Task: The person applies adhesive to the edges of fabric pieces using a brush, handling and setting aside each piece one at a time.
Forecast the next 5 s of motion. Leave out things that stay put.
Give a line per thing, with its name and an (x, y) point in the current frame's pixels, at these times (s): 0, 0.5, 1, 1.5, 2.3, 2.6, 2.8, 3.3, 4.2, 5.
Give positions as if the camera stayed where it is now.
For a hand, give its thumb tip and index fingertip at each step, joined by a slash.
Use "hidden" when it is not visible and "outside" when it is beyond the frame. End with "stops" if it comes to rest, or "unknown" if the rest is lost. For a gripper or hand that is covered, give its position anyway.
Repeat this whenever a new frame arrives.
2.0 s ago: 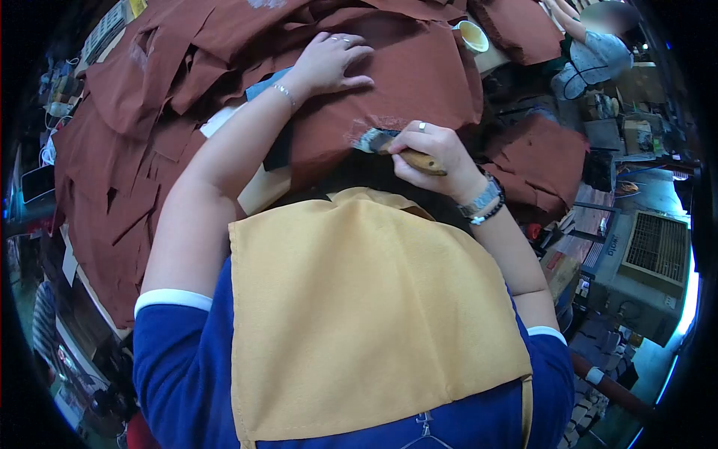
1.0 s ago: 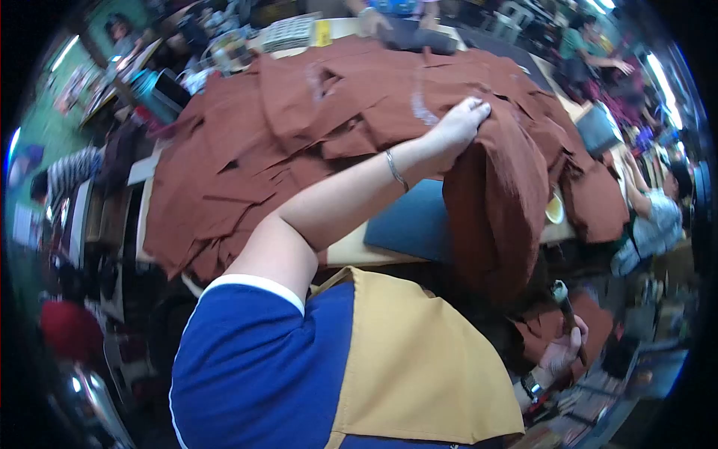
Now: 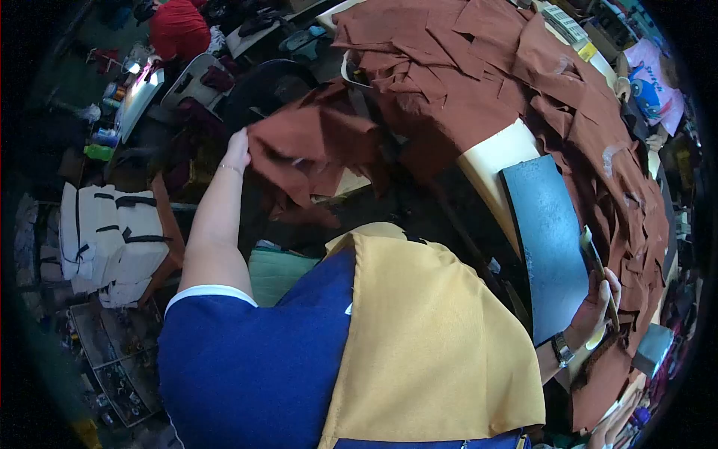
wooden-handled glue brush: (600, 275) (604, 279) (590, 345) (566, 374) (573, 299) (566, 354) (547, 365) (551, 375) (534, 339) (574, 393)
rust-brown fabric piece: (309, 148) (344, 144) (344, 144) (344, 144) hidden hidden hidden hidden hidden hidden
rust-brown fabric piece: hidden (448, 86) (448, 86) (469, 98) (497, 153) (493, 181) (492, 183) (518, 239) (495, 272) (546, 298)
left hand: (245, 124)/(256, 124) (303, 85)/(297, 76) (436, 52)/(438, 33) (509, 51)/(508, 46) (522, 186)/(535, 178) (481, 118)/(474, 80) (483, 119)/(473, 77) (553, 206)/(558, 209) (503, 242)/(514, 247) (529, 273)/(555, 260)
right hand: (605, 285)/(607, 273) (607, 284)/(609, 273) (588, 340)/(593, 332) (565, 365)/(566, 362) (562, 281)/(571, 291) (560, 335)/(565, 343) (541, 347)/(546, 356) (533, 343)/(545, 367) (507, 329)/(526, 339) (576, 378)/(575, 384)

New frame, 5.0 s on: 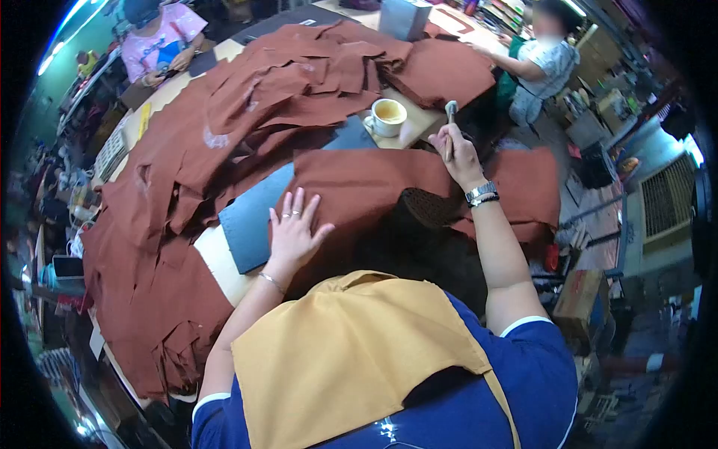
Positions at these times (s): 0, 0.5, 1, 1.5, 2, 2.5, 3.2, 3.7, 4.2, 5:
wooden-handled glue brush: (450, 130) (453, 174) (423, 201) (436, 196) (429, 196) (406, 193) (403, 207) (396, 210) (425, 98) (395, 130)
rust-brown fabric piece: (353, 196) (338, 191) (333, 196) (333, 196) (332, 195) (332, 192) (330, 197) (328, 200) (328, 188) (324, 195)
left hand: (329, 228)/(314, 197) (321, 216)/(313, 179) (304, 221)/(303, 179) unknown
right hand: (432, 136)/(440, 132) (459, 172)/(451, 167) (419, 207)/(423, 196) (433, 196)/(437, 191) (430, 195)/(433, 190) (400, 198)/(402, 191) (402, 212)/(402, 206) (391, 216)/(391, 209) (417, 97)/(422, 96) (391, 134)/(395, 130)

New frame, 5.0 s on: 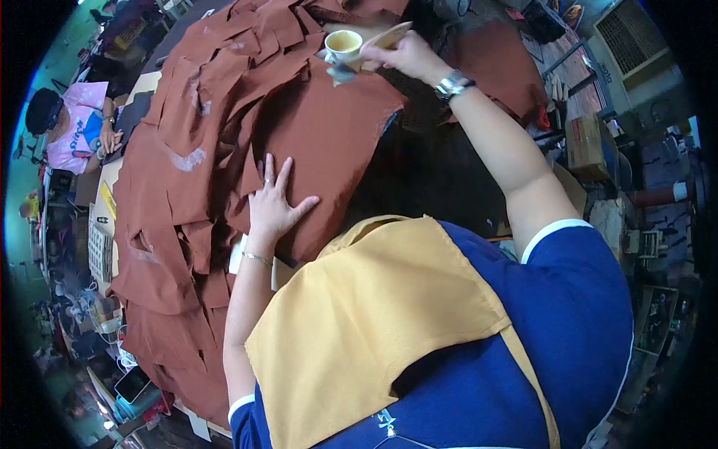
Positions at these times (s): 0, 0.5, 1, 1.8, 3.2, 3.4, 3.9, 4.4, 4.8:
wooden-handled glue brush: (368, 49) (407, 123) (395, 126) (393, 144) (365, 183) (364, 181) (403, 104) (416, 111) (447, 79)
left hand: (315, 200)/(287, 158) (314, 188)/(288, 147) (318, 188)/(291, 148) (317, 185)/(290, 146) (319, 168)/(301, 127) (318, 165)/(300, 124) (321, 183)/(296, 146) (286, 183)/(235, 190) (261, 184)/(258, 181)
right hand: (368, 54)/(367, 50) (413, 126)/(410, 120) (394, 132)/(394, 125) (398, 147)/(396, 140) (367, 191)/(362, 182) (364, 188)/(358, 180) (397, 108)/(398, 101) (423, 96)/(425, 96) (450, 78)/(446, 74)

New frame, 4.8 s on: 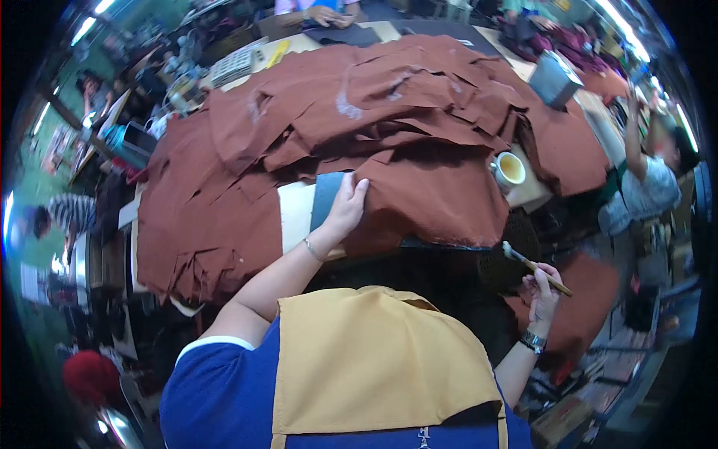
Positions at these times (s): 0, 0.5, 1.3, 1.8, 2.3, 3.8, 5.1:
wooden-handled glue brush: (536, 268) (541, 230) (558, 324) (545, 292) (516, 251) (505, 242) (529, 169)
rust-brown fabric piece: (426, 202) (351, 179) (441, 31) (407, 91) (407, 91) hidden hidden
rust-brown fabric piece: hidden hidden hidden (236, 250) (236, 250) (390, 219) (413, 221)
left hand: (365, 178)/(366, 175) (252, 103)/(282, 97) (432, 63)/(412, 68) (346, 279)/(351, 271) (215, 251)/(208, 243) (365, 222)/(365, 192) (401, 241)/(394, 195)
right hand: (539, 270)/(540, 265) (541, 231)/(541, 222) (559, 324)/(563, 319) (549, 297)/(550, 286) (519, 255)/(518, 243) (478, 246)/(497, 240) (520, 168)/(530, 170)

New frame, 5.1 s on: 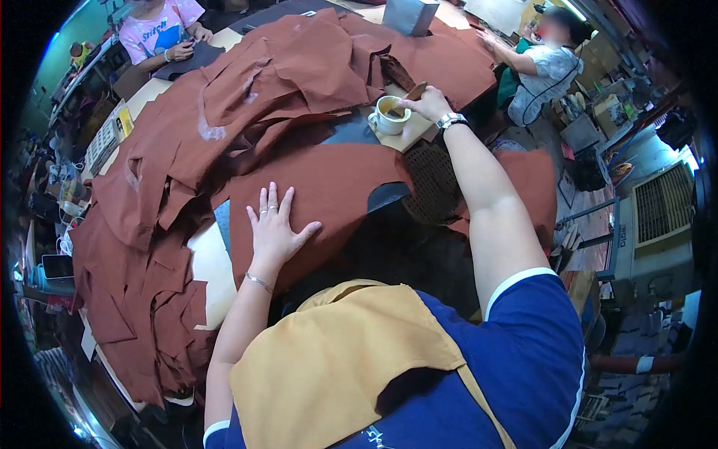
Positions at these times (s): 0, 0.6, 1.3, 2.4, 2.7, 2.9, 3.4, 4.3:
wooden-handled glue brush: (408, 99) (418, 122) (418, 195) (404, 160) (421, 173) (421, 181) (422, 187) (405, 205)
rust-brown fabric piece: (320, 202) (324, 200) (329, 198) (333, 198) (334, 193) (337, 191) (337, 196) (334, 191)
right hand: (399, 102)/(410, 99) (416, 129)/(419, 120) (414, 198)/(418, 191) (401, 174)/(409, 166) (420, 175)/(423, 170) (422, 182)/(431, 177) (418, 192)/(417, 184) (402, 205)/(402, 199)

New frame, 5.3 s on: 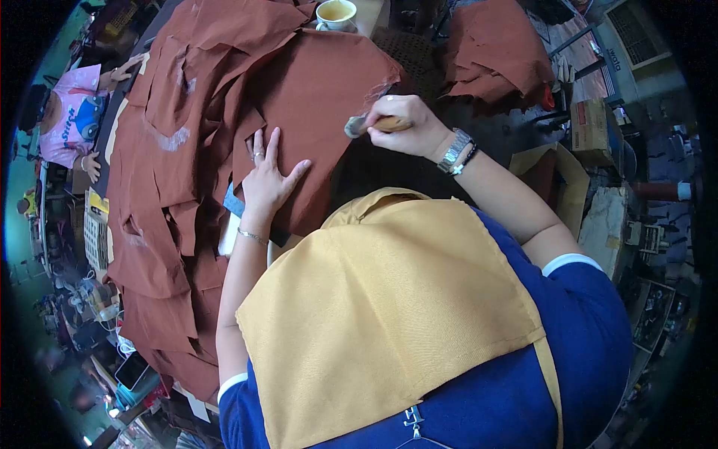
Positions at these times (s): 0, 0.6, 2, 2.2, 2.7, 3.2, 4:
wooden-handled glue brush: (376, 123) (369, 136) (347, 156) (334, 177) (351, 178) (485, 81) (528, 83)
rust-brown fabric piece: (314, 112) (311, 116) (309, 125) (305, 115) (311, 117) (318, 94) (162, 10)
left hand: (307, 162)/(274, 130) (308, 162)/(271, 131) (307, 148)/(280, 109) (298, 144)/(273, 117) (275, 137)/(228, 141) (228, 131)/(238, 131) (159, 8)/(156, 22)
right hand: (375, 129)/(376, 123) (364, 142)/(366, 135) (350, 162)/(348, 154) (336, 185)/(329, 180) (354, 187)/(349, 180) (479, 80)/(478, 77) (526, 81)/(524, 78)

